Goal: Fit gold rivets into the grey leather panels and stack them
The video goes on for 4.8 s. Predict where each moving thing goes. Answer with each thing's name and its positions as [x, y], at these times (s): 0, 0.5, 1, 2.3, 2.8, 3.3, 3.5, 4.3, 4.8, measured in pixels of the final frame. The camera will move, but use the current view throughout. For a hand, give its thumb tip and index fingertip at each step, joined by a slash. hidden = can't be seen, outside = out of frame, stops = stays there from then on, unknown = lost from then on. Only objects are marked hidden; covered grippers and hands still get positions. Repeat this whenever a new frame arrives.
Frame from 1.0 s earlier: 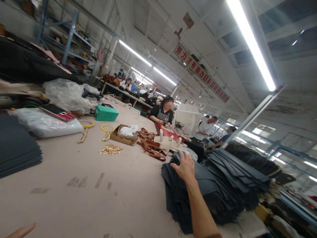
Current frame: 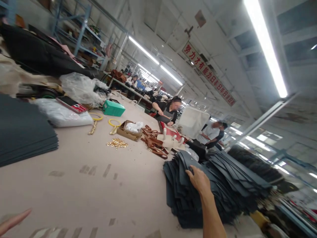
grey leather panel: [206, 175] [195, 167] stops
right hand: [189, 171]/[190, 167] [193, 178]/[191, 181] unknown

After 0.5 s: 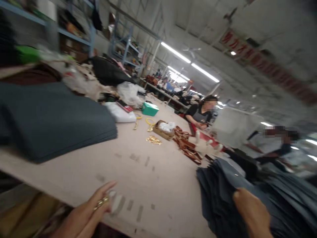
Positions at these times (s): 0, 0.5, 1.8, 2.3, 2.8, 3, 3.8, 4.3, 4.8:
handful of gold rivets: hidden [99, 205] hidden hidden hidden [60, 181] [56, 201] [78, 198] [81, 203]

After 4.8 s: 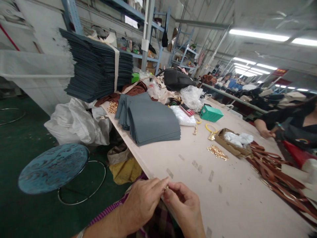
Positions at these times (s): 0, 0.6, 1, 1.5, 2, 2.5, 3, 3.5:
grey leather panel: [155, 121] [155, 121] [153, 121] [168, 178] [173, 182] [178, 179] [196, 188] hidden
handful of gold rivets: [166, 188] [140, 171] [122, 163] [131, 184] [146, 182] [148, 178] [149, 179] hidden
left hand: [161, 193]/[170, 182] [149, 172]/[149, 169] [132, 160]/[130, 170] [141, 178]/[141, 190] [164, 184]/[163, 177] [162, 177]/[161, 186] [164, 194]/[181, 184] unknown
right hand: [165, 190]/[163, 188] [158, 160]/[158, 162] [152, 128]/[150, 131] [179, 185]/[174, 191] [167, 177]/[167, 179] [166, 174]/[168, 174] unknown

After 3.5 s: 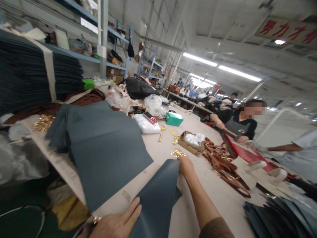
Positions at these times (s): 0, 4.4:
right hand: [181, 161]/[178, 161] outside/[218, 232]

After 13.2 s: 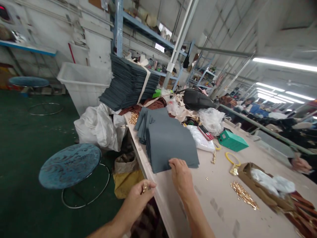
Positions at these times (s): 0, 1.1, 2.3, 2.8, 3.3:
grey leather panel: [172, 144] [178, 201] [189, 201] hidden hidden
left hand: [155, 189]/[155, 188] [162, 203]/[164, 191] unknown
right hand: [173, 164]/[169, 164] [168, 190]/[169, 193] [212, 169]/[215, 168] unknown

